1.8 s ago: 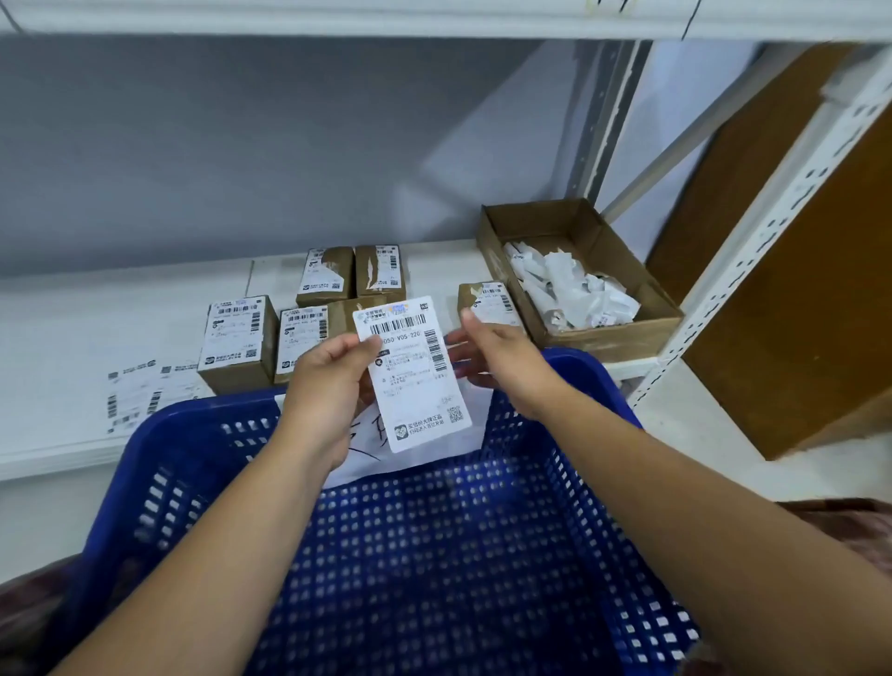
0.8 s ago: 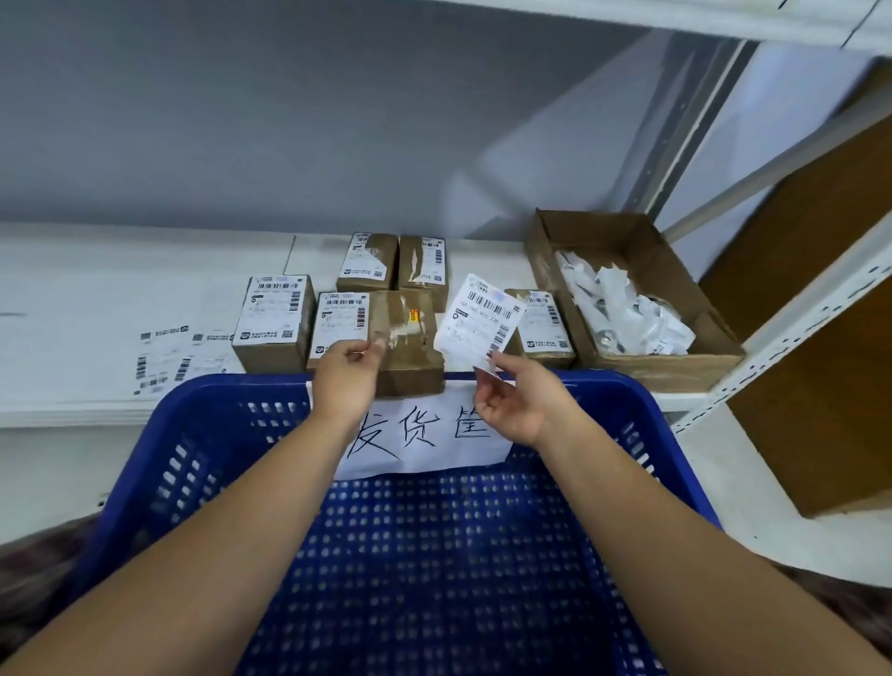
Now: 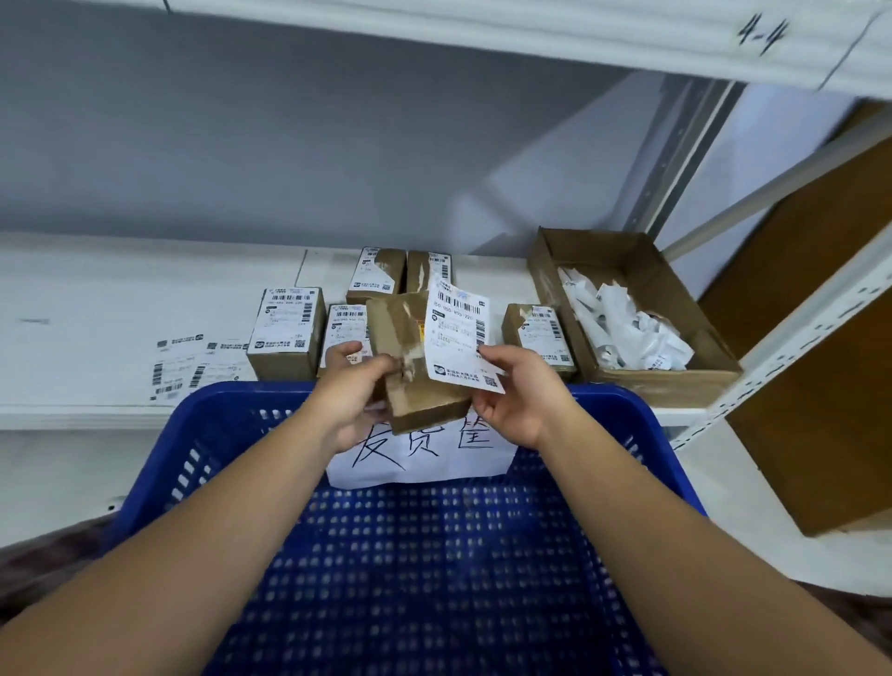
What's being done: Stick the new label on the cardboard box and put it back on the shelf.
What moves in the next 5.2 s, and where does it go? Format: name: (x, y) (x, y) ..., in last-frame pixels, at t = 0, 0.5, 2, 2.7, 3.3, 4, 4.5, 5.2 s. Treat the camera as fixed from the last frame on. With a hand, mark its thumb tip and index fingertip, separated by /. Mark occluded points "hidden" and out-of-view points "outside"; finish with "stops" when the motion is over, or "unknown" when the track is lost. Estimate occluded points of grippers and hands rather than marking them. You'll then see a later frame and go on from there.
new white shipping label: (461, 336) (487, 412) (465, 454) (461, 457) (458, 464) (459, 460) (460, 462) (459, 469)
small taped cardboard box: (417, 362) (443, 454) (448, 466) stops
left hand: (398, 362)/(373, 344) (424, 487)/(367, 340) (407, 451)/(386, 377) (403, 447)/(388, 378) (403, 448)/(390, 380) (411, 450)/(388, 378) (415, 450)/(392, 385) (435, 487)/(395, 386)
right hand: (472, 354)/(465, 350) (490, 408)/(471, 421) (488, 443)/(470, 460) (484, 448)/(465, 462) (485, 451)/(466, 464) (484, 450)/(468, 467) (485, 449)/(474, 480) (477, 456)/(478, 473)

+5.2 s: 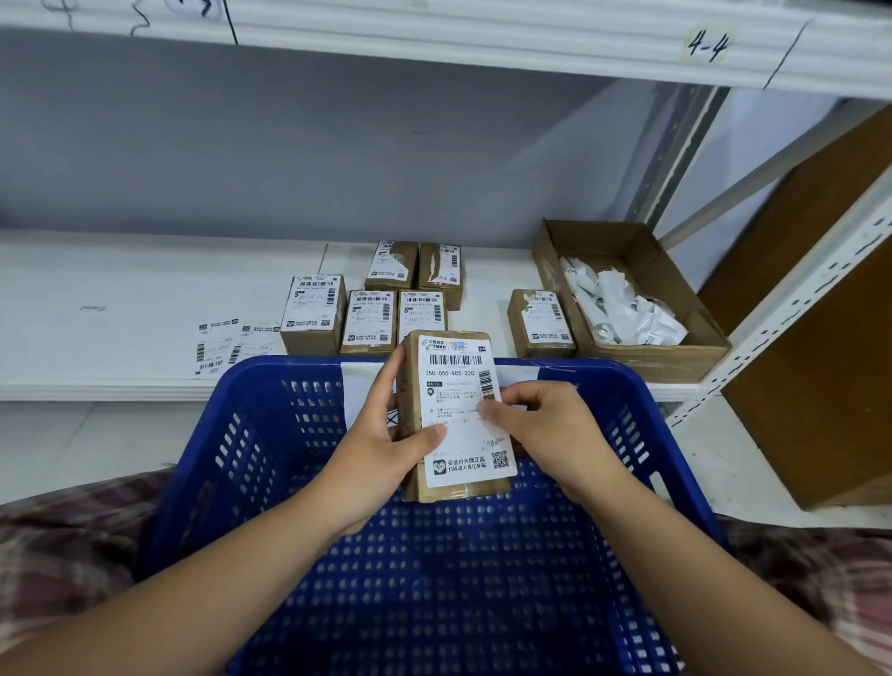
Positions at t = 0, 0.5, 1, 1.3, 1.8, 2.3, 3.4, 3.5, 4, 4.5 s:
new white shipping label: (464, 410) (458, 404) (456, 397) (453, 393) (454, 399) (441, 455) (472, 420) (473, 417) (454, 378) (427, 400)
small taped cardboard box: (454, 415) (450, 412) (455, 409) (453, 407) (455, 415) (439, 460) (471, 424) (471, 421) (452, 382) (425, 404)
left hand: (444, 424)/(411, 341) (440, 418)/(405, 338) (435, 413)/(407, 344) (430, 412)/(408, 346) (434, 421)/(419, 349) (463, 449)/(433, 372) (450, 502)/(452, 397) (454, 498)/(445, 394) (439, 462)/(425, 369) (465, 459)/(421, 389)
right hand: (479, 402)/(480, 416) (471, 421)/(476, 394) (491, 384)/(482, 377) (486, 407)/(473, 395) (482, 446)/(470, 355) (453, 475)/(469, 346) (490, 401)/(498, 353) (488, 397)/(500, 345) (463, 455)/(477, 371) (438, 480)/(460, 376)

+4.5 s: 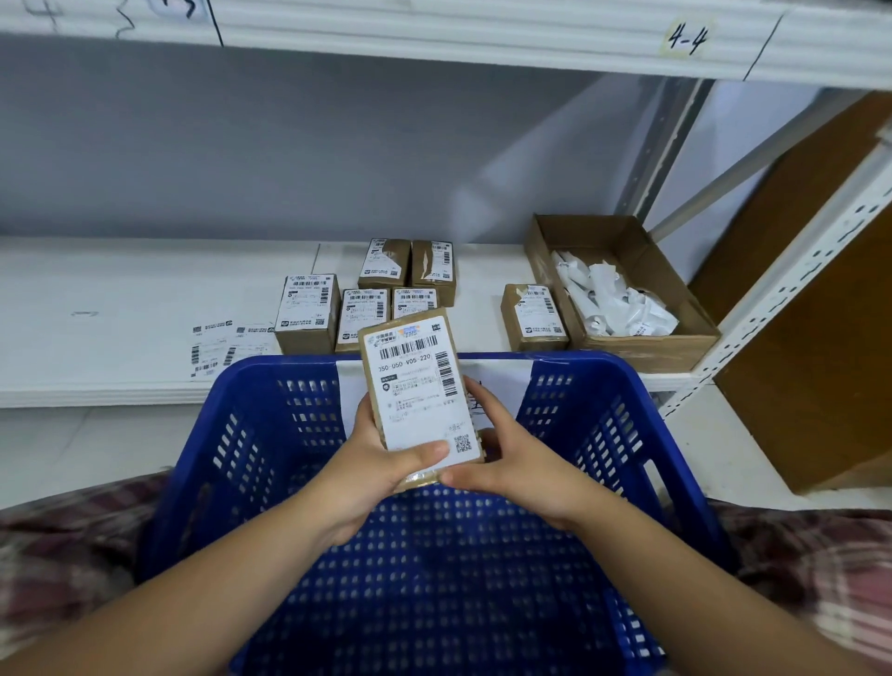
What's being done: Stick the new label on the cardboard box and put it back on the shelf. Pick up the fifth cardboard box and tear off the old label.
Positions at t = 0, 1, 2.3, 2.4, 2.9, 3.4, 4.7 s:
new white shipping label: (421, 394) (466, 335) (464, 314) stops
small taped cardboard box: (420, 399) (466, 347) (464, 319) stops
small cardboard box with scuffed top: (534, 316) (534, 316) (534, 316) (534, 316) (529, 313) (517, 311) (454, 425)
old torn shipping label: (538, 311) (538, 311) (538, 311) (538, 311) (536, 307) (520, 304) (457, 422)
left hand: (460, 451)/(415, 384) (436, 381)/(433, 358) (398, 352)/(390, 333) (397, 352)/(390, 332) (408, 363)/(403, 332) (407, 374)/(403, 338) (431, 390)/(409, 343)
right hand: (434, 472)/(454, 370) (481, 371)/(488, 364) (489, 344)/(477, 327) (487, 342)/(478, 328) (513, 334)/(540, 315) (498, 334)/(532, 307) (496, 362)/(491, 321)

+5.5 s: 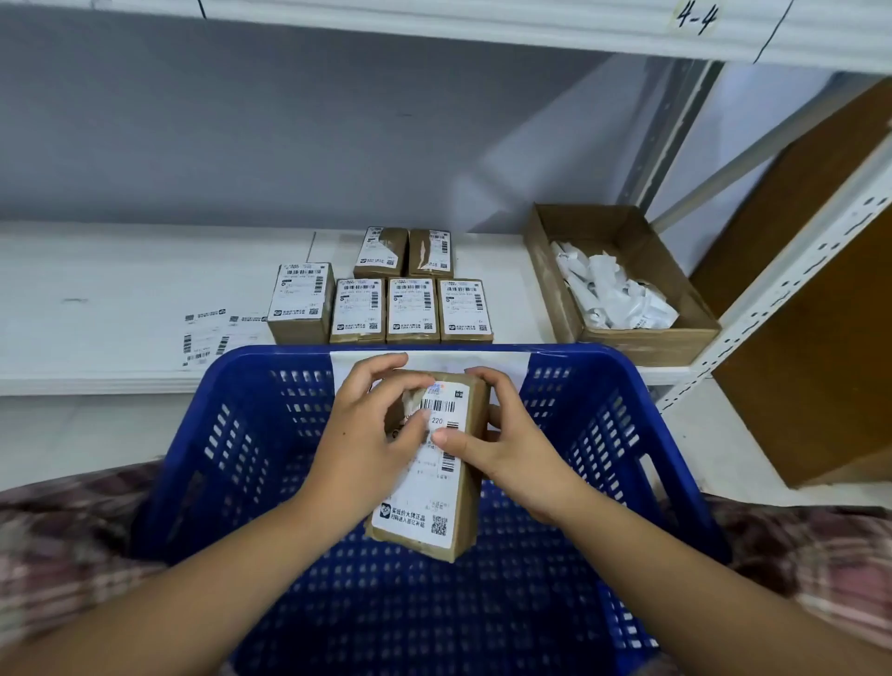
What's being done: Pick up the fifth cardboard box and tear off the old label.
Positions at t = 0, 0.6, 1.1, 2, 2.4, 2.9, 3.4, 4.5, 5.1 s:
small cardboard box with scuffed top: (432, 464) (417, 486) (415, 491) (406, 502) (408, 512) (412, 512) (415, 508) (433, 503) (430, 471)
old torn shipping label: (425, 466) (413, 489) (412, 494) (409, 508) (410, 519) (412, 520) (418, 516) (434, 512) (424, 483)
left hand: (425, 409)/(439, 378) (418, 397)/(427, 403) (416, 402)/(425, 410) (433, 414)/(438, 410) (437, 425)/(447, 432) (446, 423)/(451, 434) (445, 417)/(445, 435) (440, 424)/(443, 424) (438, 407)/(421, 395)
right hand: (426, 435)/(457, 373) (436, 422)/(442, 391) (443, 419)/(439, 401) (460, 394)/(424, 409) (452, 404)/(426, 428) (459, 398)/(429, 420) (464, 394)/(429, 418) (455, 400)/(431, 417) (443, 423)/(454, 394)

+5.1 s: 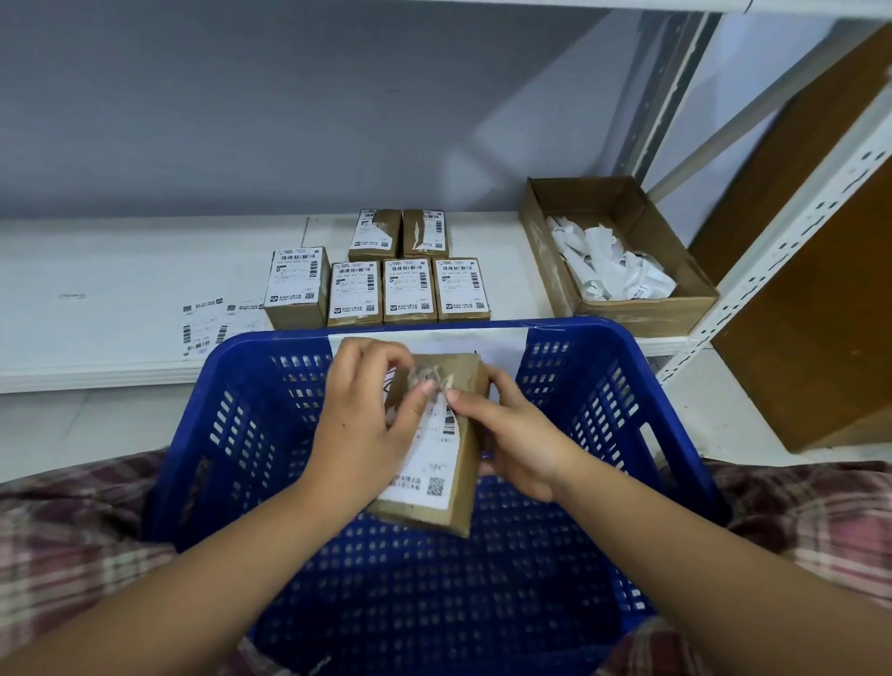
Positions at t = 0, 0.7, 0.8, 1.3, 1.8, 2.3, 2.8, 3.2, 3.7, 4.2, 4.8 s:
small cardboard box with scuffed top: (431, 443) (450, 427) (449, 428) (447, 424) (452, 419) (439, 408) (442, 401) (430, 398) (434, 389) (433, 383) (435, 376)
old torn shipping label: (424, 453) (433, 430) (433, 431) (431, 430) (420, 425) (408, 400) (406, 400) (397, 401) (394, 391) (391, 386) (388, 378)
left hand: (435, 379)/(417, 368) (451, 418)/(429, 436) (451, 418)/(426, 437) (446, 409)/(421, 430) (446, 404)/(431, 408) (424, 391)/(428, 390) (419, 383)/(405, 409) (406, 362)/(392, 388) (389, 347)/(394, 355) (384, 352)/(386, 366) (375, 347)/(380, 360)
right hand: (442, 396)/(452, 369) (447, 398)/(477, 357) (447, 399)/(475, 358) (450, 394)/(468, 357) (442, 401)/(483, 347) (430, 394)/(468, 371) (449, 388)/(468, 356) (461, 372)/(468, 355) (467, 363)/(475, 350) (475, 359)/(480, 344) (482, 350)/(486, 340)

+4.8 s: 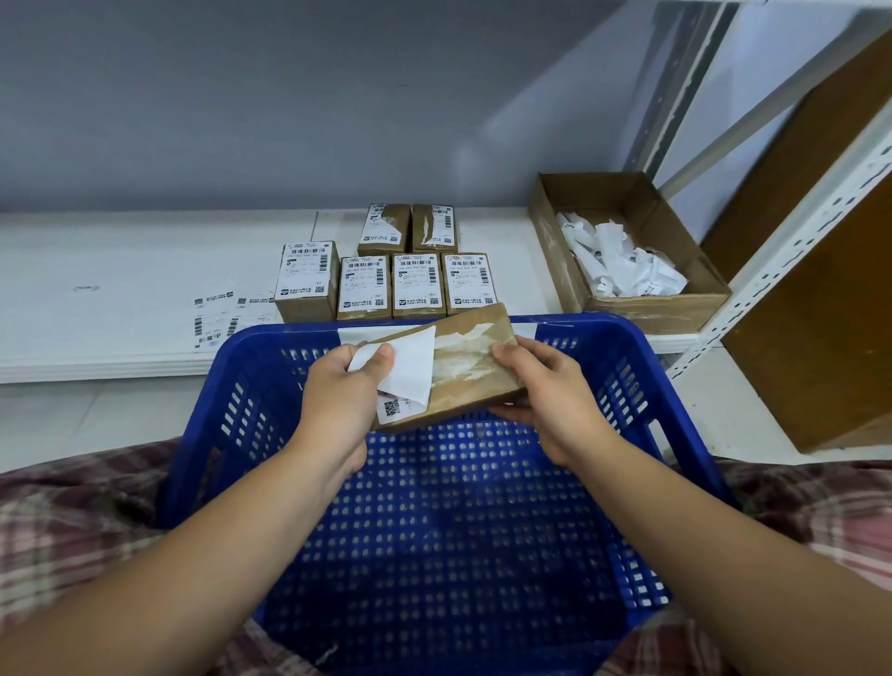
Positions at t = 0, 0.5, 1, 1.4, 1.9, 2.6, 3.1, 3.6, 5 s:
small cardboard box with scuffed top: (445, 369) (449, 364) (464, 357) (466, 349) (465, 363) (445, 375) (442, 375) (442, 367) (495, 335)
old torn shipping label: (399, 371) (396, 362) (389, 355) (388, 346) (406, 357) (378, 343) (377, 338) (372, 353) (331, 318)
left hand: (386, 340)/(391, 353) (375, 338)/(384, 349) (360, 335)/(368, 335) (352, 318)/(371, 316) (415, 369)/(409, 360) (391, 348)/(376, 345) (377, 344)/(374, 353) (359, 336)/(364, 357) (308, 304)/(316, 307)
right hand: (493, 344)/(496, 334) (502, 340)/(498, 340) (515, 334)/(510, 341) (526, 329)/(520, 333) (513, 348)/(529, 337) (452, 390)/(501, 328) (450, 391)/(496, 330) (472, 379)/(498, 331) (544, 341)/(550, 326)

